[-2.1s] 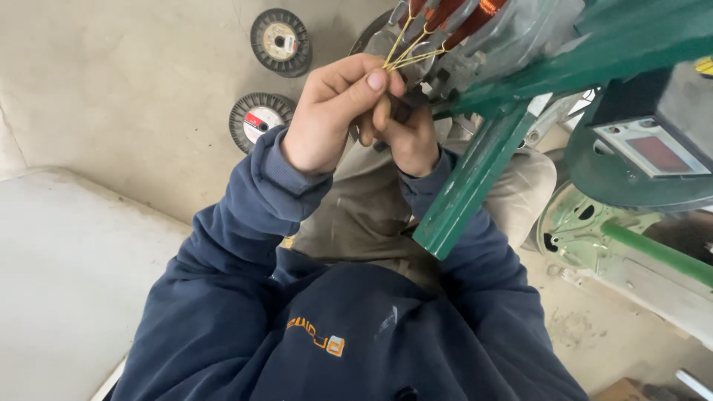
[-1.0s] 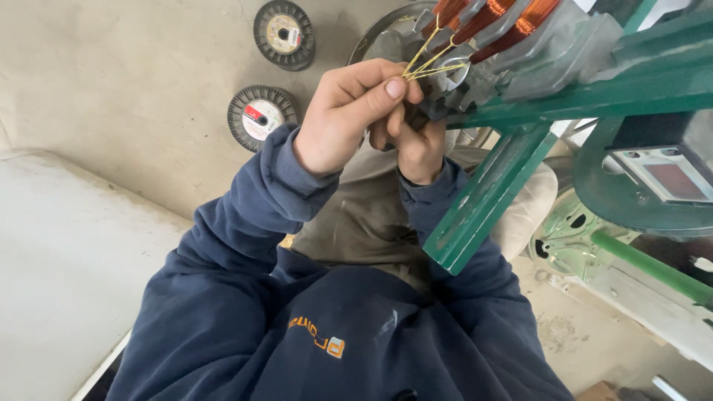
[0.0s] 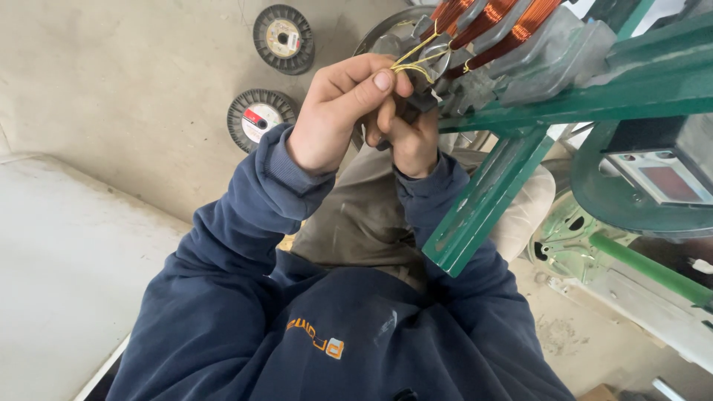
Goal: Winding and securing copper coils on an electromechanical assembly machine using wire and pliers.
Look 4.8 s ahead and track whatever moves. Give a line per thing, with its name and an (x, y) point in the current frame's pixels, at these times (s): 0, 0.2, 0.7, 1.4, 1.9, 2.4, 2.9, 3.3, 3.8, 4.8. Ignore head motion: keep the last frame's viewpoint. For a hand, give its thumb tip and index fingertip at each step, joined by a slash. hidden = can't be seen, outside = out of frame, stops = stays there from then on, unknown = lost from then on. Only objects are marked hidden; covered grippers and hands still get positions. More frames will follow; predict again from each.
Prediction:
dark-handled cutting pliers: (419, 96) (420, 96) (410, 97) (412, 90) (407, 82) (386, 155) (495, 238) (500, 239) (506, 239) (516, 223)
bunch of yellow tie ends: (414, 62) (414, 62) (410, 61) (409, 62) (407, 61) (399, 83) (514, 146) hidden hidden (541, 125)
green winding frame with copper coils: (557, 84) (557, 84) (557, 84) (557, 84) (557, 84) (557, 84) (557, 84) (557, 84) (557, 84) (566, 67)
left hand: (382, 72)/(404, 92) (383, 73)/(406, 91) (376, 71)/(396, 92) (378, 74)/(397, 93) (375, 69)/(392, 90) (369, 95)/(382, 104) (491, 141)/(497, 133) (479, 100)/(496, 80) (387, 131)/(384, 132) (418, 168)/(447, 176)
right hand: (381, 105)/(389, 119) (383, 102)/(387, 114) (374, 113)/(383, 117) (379, 104)/(378, 89) (378, 104)/(383, 114) (395, 188)/(362, 147) (481, 261)/(474, 228) (488, 255)/(488, 217) (495, 248)/(493, 216) (510, 226)/(505, 202)

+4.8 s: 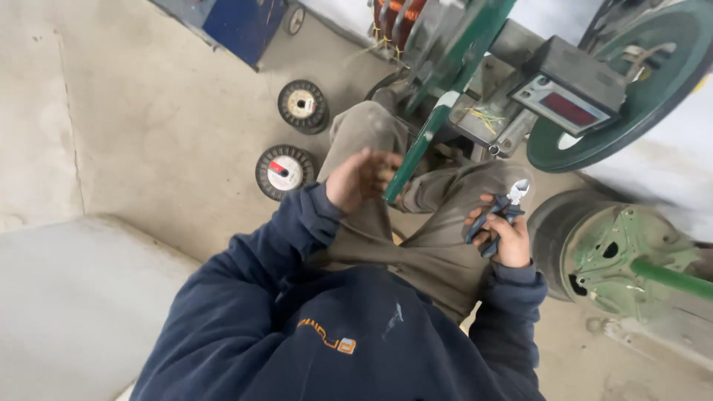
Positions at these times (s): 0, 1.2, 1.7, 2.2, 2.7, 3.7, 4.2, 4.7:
bunch of yellow tie ends: (379, 47) hidden (352, 64) (347, 67) (342, 70) (336, 67) (330, 65) (334, 58)
green winding frame with copper coils: (451, 50) hidden (419, 49) stops

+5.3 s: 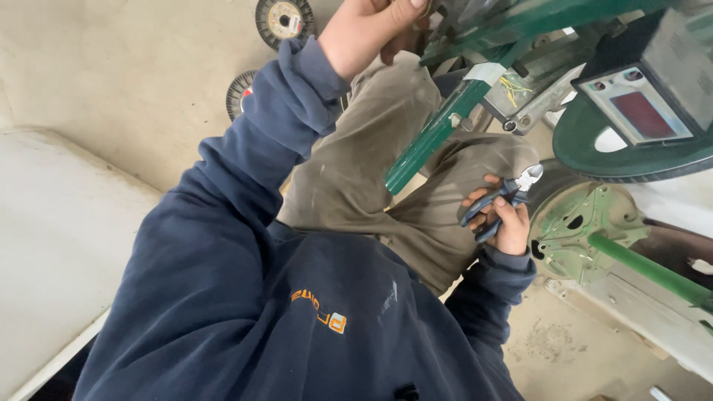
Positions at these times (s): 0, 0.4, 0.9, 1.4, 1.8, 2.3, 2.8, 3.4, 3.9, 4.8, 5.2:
dark-handled cutting pliers: (505, 198) (450, 185) (425, 64) (426, 57) (424, 56) (413, 52) (409, 51) (413, 42) (405, 44) (414, 123) (478, 203)
bunch of yellow tie ends: outside outside outside outside outside outside outside outside outside (399, 40) (485, 115)
left hand: (417, 2)/(419, 32) (411, 0)/(404, 47) (408, 2)/(400, 50) (409, 7)/(399, 54) (406, 5)/(396, 53) outside/(382, 47) outside/(377, 45) outside/(384, 46) outside/(374, 44) (382, 57)/(375, 83) (461, 117)/(469, 110)
right hand: (501, 199)/(490, 178) (441, 186)/(434, 178) (402, 89)/(400, 64) (401, 86)/(397, 71) (399, 80)/(392, 71) (394, 80)/(390, 49) (390, 78)/(389, 52) (392, 66)/(383, 58) (385, 73)/(379, 44) (410, 147)/(395, 126) (466, 223)/(465, 193)

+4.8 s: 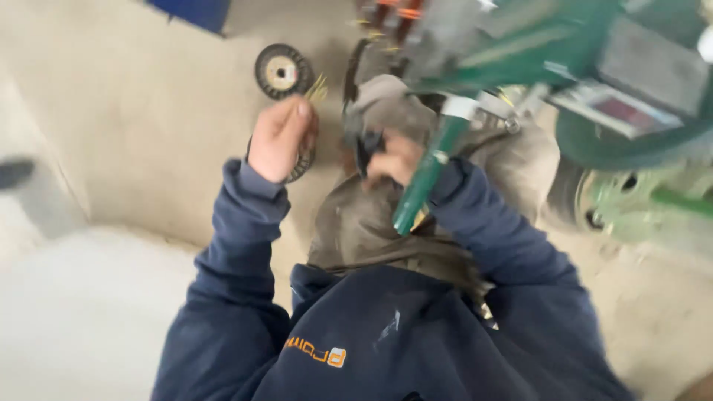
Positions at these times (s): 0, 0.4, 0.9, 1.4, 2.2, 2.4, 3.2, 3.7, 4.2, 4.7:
dark-handled cutting pliers: (368, 147) (466, 188) (488, 177) (488, 173) hidden hidden hidden hidden hidden hidden
bunch of yellow tie ends: (316, 88) (433, 105) hidden hidden hidden (491, 83) stops
green winding frame with copper coils: (474, 47) (474, 47) (474, 47) (474, 47) (347, 47) (404, 65) (503, 81) (515, 86) stops
copper wire end: hidden hidden hidden hidden hidden hidden (446, 164) (395, 100) (414, 168) (457, 92)
left hand: (309, 110)/(315, 131) (411, 118)/(417, 108) (422, 66)/(415, 48) (444, 72)/(431, 53) (320, 111)/(323, 80) (373, 111)/(364, 70) (438, 184)/(437, 178) (388, 128)/(397, 119) (400, 156)/(408, 146) (434, 155)/(451, 134)
right hand: (373, 170)/(352, 156) (462, 211)/(449, 183) (479, 191)/(475, 160) (480, 186)/(475, 157) (646, 55)/(641, 47) (610, 56)/(598, 51) (458, 113)/(447, 126) (377, 181)/(373, 185) (430, 285)/(428, 266) (495, 111)/(486, 89)

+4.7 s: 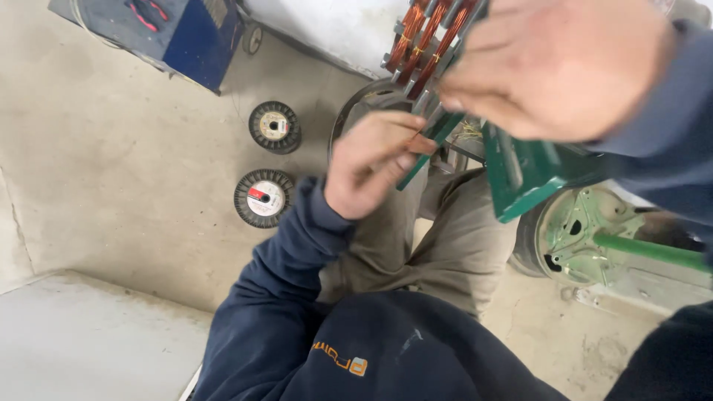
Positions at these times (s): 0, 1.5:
left hand: (415, 157)/(428, 139) (409, 95)/(409, 81)
right hand: (459, 119)/(454, 104) (438, 64)/(386, 21)

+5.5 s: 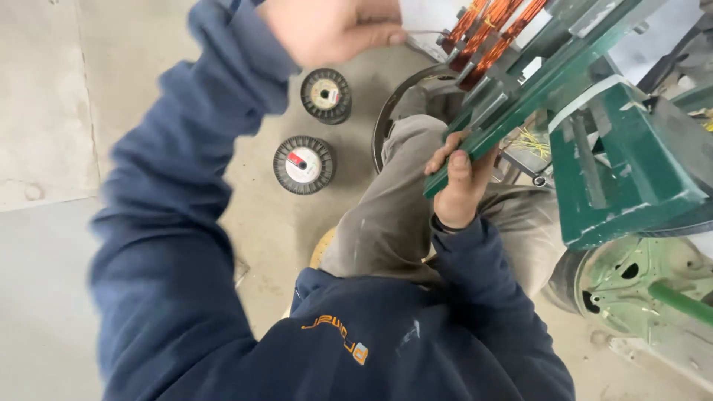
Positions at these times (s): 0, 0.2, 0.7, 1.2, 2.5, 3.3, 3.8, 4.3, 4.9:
green winding frame with copper coils: (526, 78) (511, 74) (512, 72) (514, 67) (500, 80) (501, 85) (487, 81) (498, 86) (493, 88)
copper wire end: (421, 32) (413, 65) (381, 87) (369, 88) hidden (431, 16) (409, 35) (423, 41) (412, 40)
left hand: (396, 50)/(411, 34) (390, 89)/(383, 75) (345, 93)/(358, 92) (313, 108)/(327, 98) (393, 34)/(398, 30) outside/(409, 14) (394, 41)/(386, 64) (420, 60)/(440, 19) (409, 55)/(428, 42)
right hand: (466, 149)/(470, 126) (452, 150)/(474, 114) (447, 141)/(476, 108) (452, 145)/(467, 106) (442, 152)/(461, 110) (438, 148)/(460, 112) (428, 147)/(448, 120) (433, 154)/(453, 123) (433, 157)/(443, 132)

